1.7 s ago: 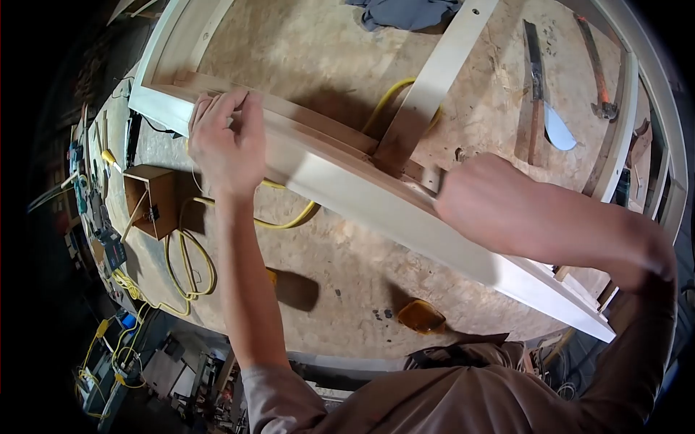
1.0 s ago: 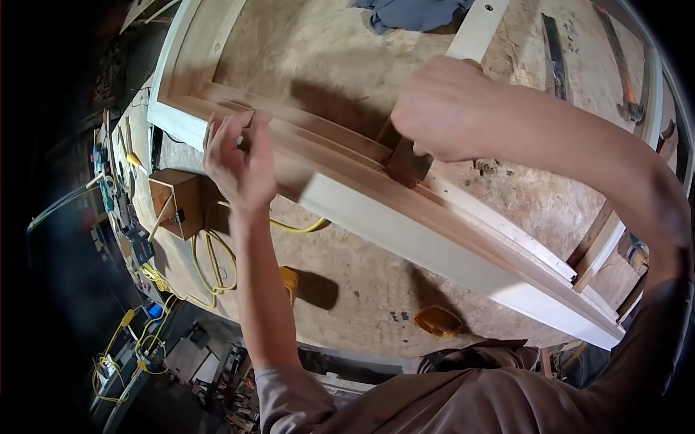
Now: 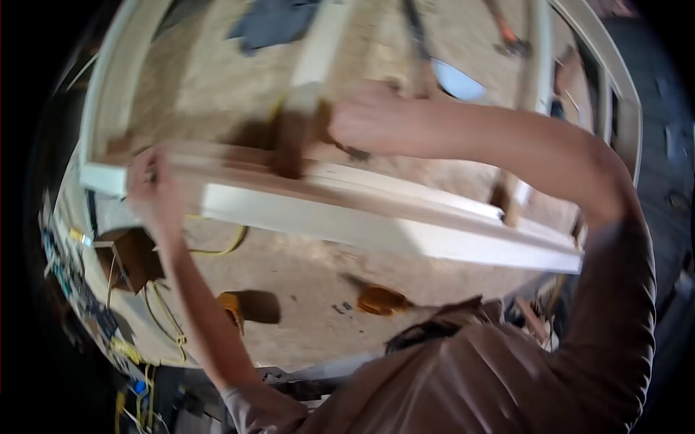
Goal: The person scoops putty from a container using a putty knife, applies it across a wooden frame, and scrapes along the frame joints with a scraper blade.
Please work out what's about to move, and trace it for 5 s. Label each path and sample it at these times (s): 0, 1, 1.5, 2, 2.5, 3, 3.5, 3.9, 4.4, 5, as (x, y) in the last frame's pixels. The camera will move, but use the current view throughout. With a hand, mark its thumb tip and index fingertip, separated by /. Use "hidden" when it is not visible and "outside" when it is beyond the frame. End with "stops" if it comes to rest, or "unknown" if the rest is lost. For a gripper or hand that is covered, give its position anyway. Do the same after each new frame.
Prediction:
putty knife with wooden handle: (354, 150) (495, 211) (512, 175) (505, 219) (500, 212) (500, 212) (585, 236) (540, 194) (513, 182) (530, 221)
large pale wooden frame: (347, 98) (461, 148) (462, 147) (460, 146) (456, 151) (468, 140) (486, 119) (497, 153) (501, 164) (502, 165)
left hand: (157, 154)/(157, 148) (452, 209)/(446, 203) (452, 210)/(446, 201) (449, 210)/(444, 204) (447, 210)/(444, 203) (451, 213)/(447, 205) (451, 211)/(440, 207) (493, 218)/(488, 219) (487, 221)/(482, 218) (489, 222)/(486, 218)
right hand: (362, 133)/(364, 131) (526, 206)/(526, 206) (535, 207)/(531, 208) (534, 211)/(535, 210) (523, 213)/(524, 202) (523, 215)/(525, 208) (599, 260)/(598, 249) (564, 199)/(565, 195) (534, 188)/(538, 179) (550, 232)/(546, 225)

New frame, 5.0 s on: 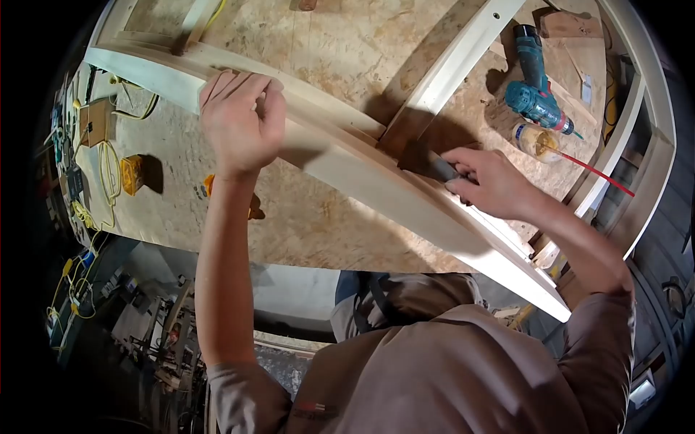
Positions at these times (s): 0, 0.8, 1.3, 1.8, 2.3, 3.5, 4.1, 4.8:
putty knife with wooden handle: (442, 169) (424, 166) (561, 259) (533, 255) (542, 215) (162, 192) stops
yellow putty container: (132, 174) (132, 174) (132, 174) (132, 174) (132, 174) (132, 178) (169, 316) (110, 285)
yellow container lid: (211, 187) (211, 187) (211, 187) (211, 187) (211, 187) (184, 223) (129, 341) (100, 293)
large pale wooden frame: (402, 71) (388, 80) (396, 84) (402, 72) (434, 6) outside stops
left hand: (268, 87)/(274, 85) (271, 84)/(272, 84) (259, 90)/(263, 88) (246, 86)/(247, 92) (286, 133)/(271, 101) (134, 187)/(123, 185) (168, 336)/(148, 298) (111, 303)/(100, 271)
right hand: (452, 182)/(451, 171) (429, 165)/(433, 165) (566, 257)/(568, 266) (543, 253)/(541, 264) (558, 258)/(554, 248) (207, 229)/(192, 186) (149, 340)/(117, 302) (119, 300)/(104, 283)

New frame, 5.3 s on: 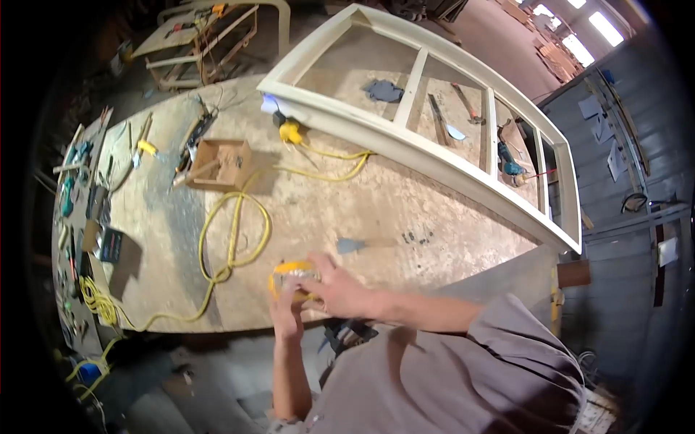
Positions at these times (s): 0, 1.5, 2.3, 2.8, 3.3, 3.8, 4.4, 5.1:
yellow putty container: (289, 284) (172, 282) stops
yellow container lid: (293, 272) (172, 277) (163, 280) stops
long scraper blade with wooden handle: (439, 119) (439, 119) (485, 150) (526, 183) (539, 259) (515, 237) (407, 136) (422, 139)
large pale wooden frame: (451, 119) (451, 119) (451, 119) (451, 119) (451, 119) (443, 111) (437, 121) (423, 121)
yellow extension socket with cord: (290, 132) (290, 132) (290, 132) (290, 132) (290, 132) (290, 132) (291, 129) (227, 181)
black plug adapter with blue light: (277, 116) (277, 116) (277, 116) (277, 116) (277, 116) (277, 116) (277, 116) (243, 172)
left hand: (286, 284)/(295, 270) (176, 264)/(166, 275) unknown
right hand: (306, 303)/(290, 277) (448, 302)/(454, 283) unknown

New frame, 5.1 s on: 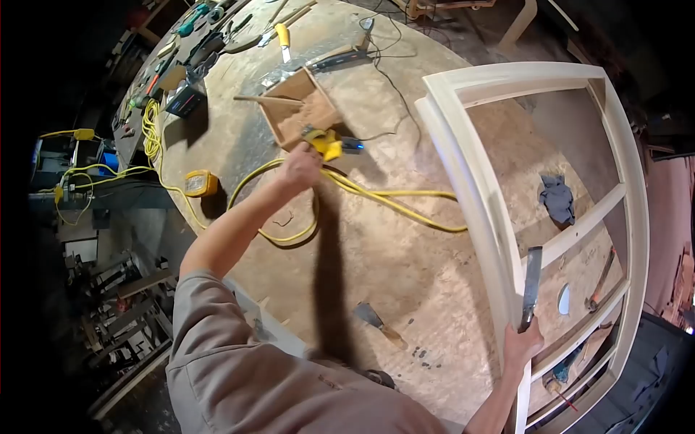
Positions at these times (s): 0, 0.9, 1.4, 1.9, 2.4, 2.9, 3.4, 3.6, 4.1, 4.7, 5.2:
long scraper blade with wooden handle: (529, 307) (530, 301) (451, 200) (450, 197) (446, 204) (452, 202) (455, 231) (456, 218) stops
large pale wooden frame: (559, 250) (520, 277) (524, 277) (523, 280) (523, 282) (524, 282) (521, 284) stops
yellow extension socket with cord: (324, 143) (249, 129) stops
black plug adapter with blue light: (351, 144) (263, 112) stops
left hand: (312, 168)/(310, 166) (387, 131)/(386, 131) (448, 109)/(448, 100) (441, 107)/(454, 101) (448, 108)/(458, 97) (439, 113)/(449, 97) (442, 107)/(451, 97) (444, 109)/(455, 97) (444, 112)/(458, 94) (449, 109)/(462, 91) (450, 106)/(459, 94)
right hand: (513, 324)/(524, 318) (508, 336)/(522, 331) (459, 247)/(458, 223) (457, 243)/(456, 220) (456, 241)/(451, 228) (467, 255)/(468, 231) (469, 295)/(470, 271) (459, 279)/(460, 254) (463, 284)/(462, 258) (455, 271)/(454, 244) (460, 275)/(459, 249)

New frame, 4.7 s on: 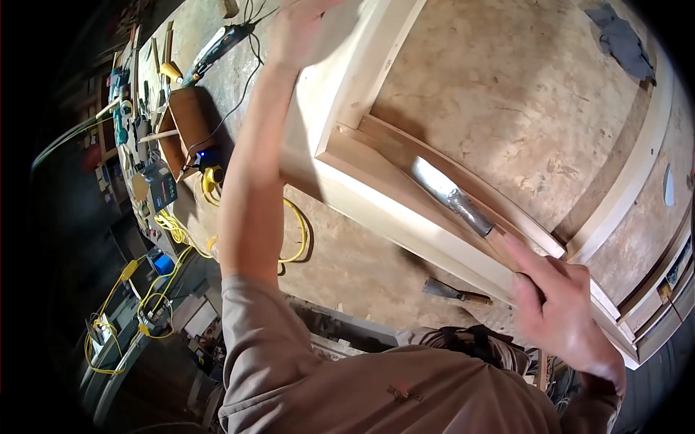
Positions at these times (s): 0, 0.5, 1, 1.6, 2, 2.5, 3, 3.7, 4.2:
long scraper blade with wooden handle: (460, 205) (467, 205) (442, 192) (418, 178) (418, 177) (442, 170) (464, 145) (478, 106) (496, 127)
large pale wooden frame: (614, 168) (616, 166) (612, 169) (616, 171) (619, 171) (621, 151) (627, 156) (629, 154) (635, 154)
right hand: (513, 269)/(499, 227) (525, 268)/(511, 227) (508, 266)/(487, 224) (494, 260)/(472, 214) (487, 242)/(470, 195) (504, 245)/(494, 204) (530, 233)/(525, 188) (547, 192)/(541, 148) (566, 223)/(570, 187)

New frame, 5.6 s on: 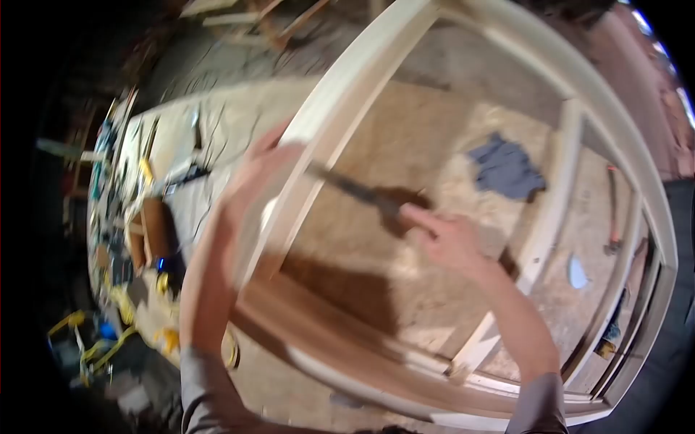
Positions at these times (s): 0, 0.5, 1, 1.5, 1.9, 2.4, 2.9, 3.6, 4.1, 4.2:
long scraper blade with wooden handle: (375, 199) outside outside outside outside outside outside outside (620, 415) (624, 406)
large pale wooden frame: (543, 244) (560, 250) stops
left hand: (297, 144)/(304, 121) outside/(346, 433) outside outside outside outside outside outside outside/(547, 432) outside
right hand: (420, 233)/(408, 211) outside outside outside/(456, 432) outside outside outside outside (608, 426)/(608, 424) (611, 419)/(611, 417)

